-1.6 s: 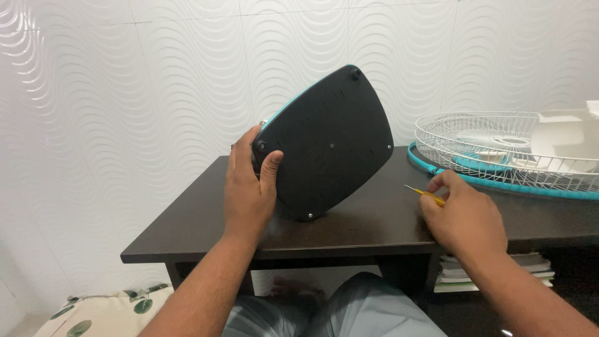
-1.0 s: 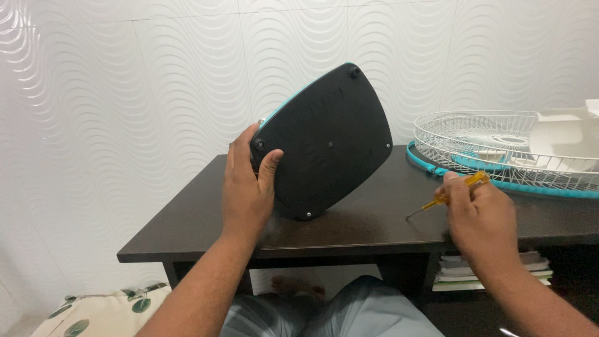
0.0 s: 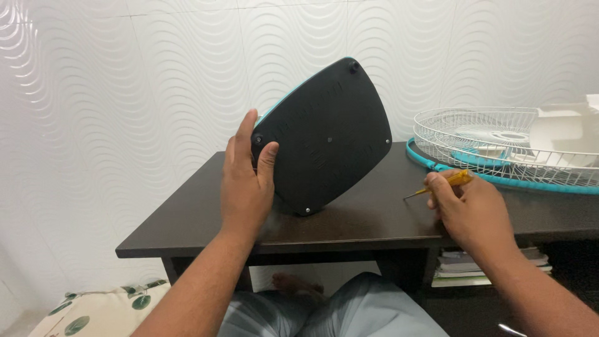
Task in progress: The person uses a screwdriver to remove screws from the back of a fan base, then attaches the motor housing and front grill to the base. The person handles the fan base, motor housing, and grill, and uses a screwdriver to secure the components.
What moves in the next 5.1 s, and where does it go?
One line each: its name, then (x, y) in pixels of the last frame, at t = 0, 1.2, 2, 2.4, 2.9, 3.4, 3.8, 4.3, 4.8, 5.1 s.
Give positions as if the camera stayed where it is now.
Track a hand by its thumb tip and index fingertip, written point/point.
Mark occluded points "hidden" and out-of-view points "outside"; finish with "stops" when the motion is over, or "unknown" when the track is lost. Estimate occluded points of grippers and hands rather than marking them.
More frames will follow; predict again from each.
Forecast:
teal fan base with neck and motor: (322, 137) (321, 123) (320, 122) (320, 123) (321, 117) (318, 114) (318, 114) (316, 115) (314, 122) (313, 123)
yellow screwdriver: (442, 183) (297, 141) (297, 132) (297, 135) (284, 139) (289, 134) (291, 133) (291, 133) (283, 129) (280, 130)
right hand: (431, 178)/(430, 200) (283, 146)/(291, 136) (282, 132)/(290, 134) (280, 136)/(292, 139) (288, 125)/(304, 147) (283, 126)/(301, 137) (286, 129)/(304, 137) (286, 131)/(305, 131) (301, 132)/(306, 121) (288, 139)/(301, 120)

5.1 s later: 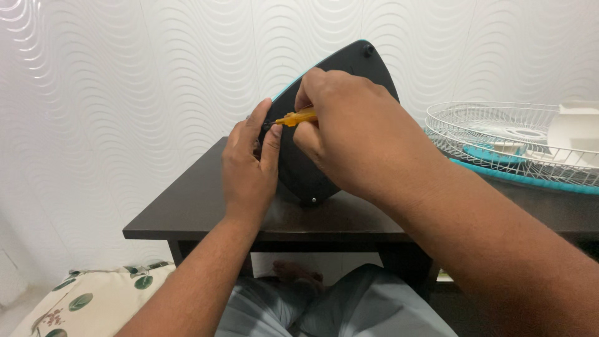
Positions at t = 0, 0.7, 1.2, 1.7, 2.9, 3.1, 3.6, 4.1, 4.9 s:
yellow screwdriver: (296, 118) (297, 110) (296, 128) (285, 122) (284, 121) (295, 121) (283, 126) (288, 127) (276, 134)
left hand: (279, 128)/(269, 101) (280, 125)/(262, 106) (281, 127)/(265, 107) (271, 131)/(264, 106) (283, 131)/(265, 108) (287, 129)/(264, 107) (304, 144)/(272, 103) (306, 146)/(255, 105) (307, 147)/(267, 105)
right hand: (304, 127)/(318, 108) (289, 114)/(308, 103) (300, 139)/(305, 118) (292, 116)/(307, 112) (298, 110)/(316, 120) (284, 130)/(303, 108) (297, 120)/(307, 124) (290, 130)/(300, 115) (300, 144)/(307, 145)

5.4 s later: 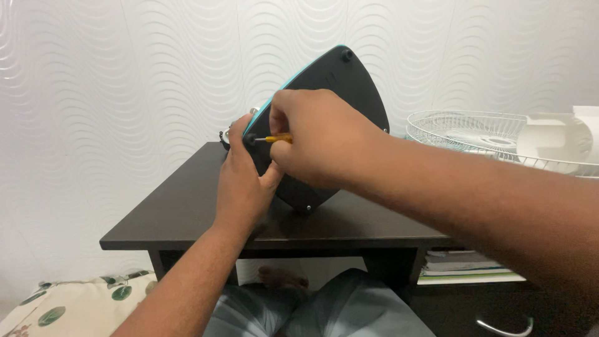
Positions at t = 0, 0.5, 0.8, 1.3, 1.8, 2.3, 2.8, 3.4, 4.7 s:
teal fan base with neck and motor: (316, 124) (317, 124) (315, 124) (315, 124) (316, 123) (313, 123) (315, 123) (315, 124) (194, 141)
yellow screwdriver: (278, 139) (261, 143) (264, 142) (262, 144) (269, 146) (262, 145) (256, 143) (260, 145) (403, 177)
left hand: (289, 156)/(248, 114) (291, 157)/(251, 116) (288, 154)/(249, 117) (292, 154)/(250, 116) (285, 154)/(249, 115) (279, 159)/(245, 116) (283, 161)/(245, 114) (281, 163)/(247, 115) (117, 133)/(141, 133)
right hand: (279, 146)/(279, 132) (268, 141)/(283, 151) (267, 135)/(271, 158) (282, 161)/(286, 148) (273, 141)/(275, 167) (263, 142)/(276, 157) (269, 173)/(276, 152) (261, 149)/(269, 171) (403, 184)/(407, 170)

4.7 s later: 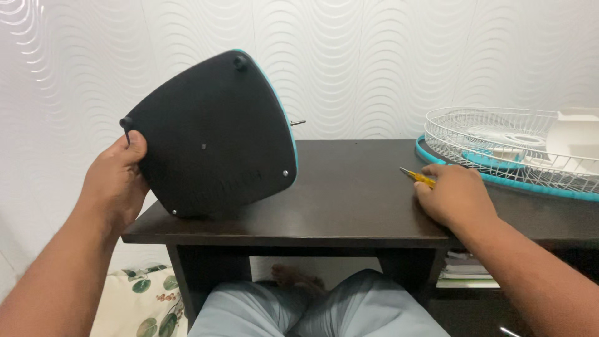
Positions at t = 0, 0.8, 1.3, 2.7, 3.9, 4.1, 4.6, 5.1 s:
teal fan base with neck and motor: (211, 137) (203, 131) (215, 139) (243, 128) (302, 124) (314, 125) (310, 122) (288, 116)
white plastic motor housing: (574, 142) (574, 142) (574, 142) (574, 142) (574, 142) (574, 142) outside outside
left hand: (138, 127)/(160, 129) (127, 138)/(152, 137) (139, 120)/(169, 119) (194, 122)/(173, 126) (321, 141)/(334, 149) (317, 146)/(334, 153) (302, 134)/(320, 140) (279, 132)/(295, 133)
right hand: (419, 185)/(425, 171) (388, 180)/(402, 167) (381, 182)/(396, 170) (373, 155)/(370, 167) (563, 70)/(547, 96) outside outside outside

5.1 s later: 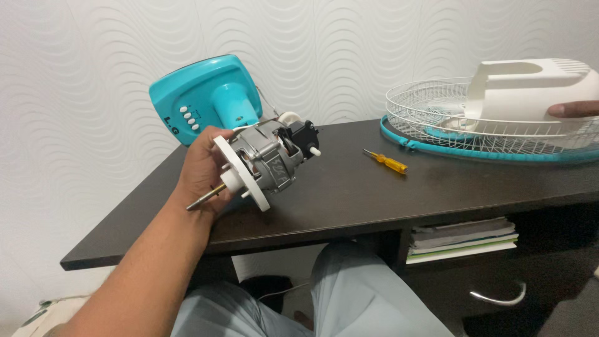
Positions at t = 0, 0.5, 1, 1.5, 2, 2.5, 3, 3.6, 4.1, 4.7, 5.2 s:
teal fan base with neck and motor: (234, 112) (236, 122) (234, 121) (237, 124) (234, 122) (221, 117) (212, 116) (210, 86) (219, 101) (231, 123) (224, 122)
white plastic motor housing: (529, 96) (514, 94) (518, 57) (473, 54) (315, 165) (292, 165) (285, 164) (287, 165) (289, 168) (290, 173) (288, 165)
left hand: (226, 131)/(247, 129) (229, 137)/(254, 138) (226, 140)/(249, 138) (231, 144)/(251, 147) (232, 145)/(249, 144) (229, 140)/(253, 139) (224, 124)/(252, 129) (219, 110)/(261, 121) (229, 118)/(256, 128) (236, 139)/(250, 142) (238, 127)/(273, 141)
right hand: (536, 43)/(541, 62) (535, 43)/(545, 58) (525, 42)/(535, 57) (472, 76)/(469, 86) (352, 105)/(345, 143) (324, 120)/(325, 148) (320, 124)/(321, 139) (319, 121)/(315, 134) (322, 125)/(316, 139) (307, 136)/(346, 135) (271, 193)/(336, 129)

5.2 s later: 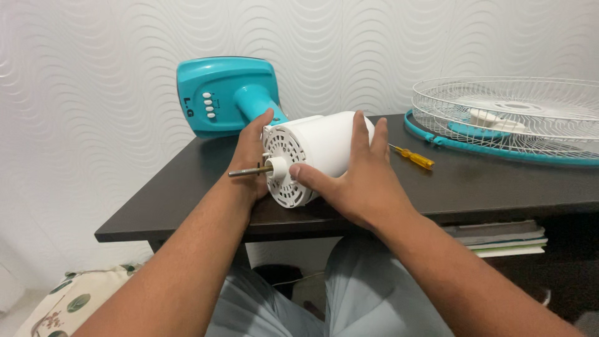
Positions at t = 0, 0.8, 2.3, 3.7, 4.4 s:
teal fan base with neck and motor: (256, 105) (214, 107) (134, 156) (156, 176) (131, 167)
white plastic motor housing: (323, 148) (332, 122) (313, 136) (306, 139) (300, 130)
left hand: (269, 110)/(301, 127) (280, 113)/(287, 143) (297, 169)/(292, 145) (266, 176)/(269, 151) (247, 157)/(248, 154)
right hand: (299, 176)/(368, 118) (335, 126)/(352, 109) (339, 151)/(338, 124) (338, 138)/(331, 127) (338, 156)/(328, 122)

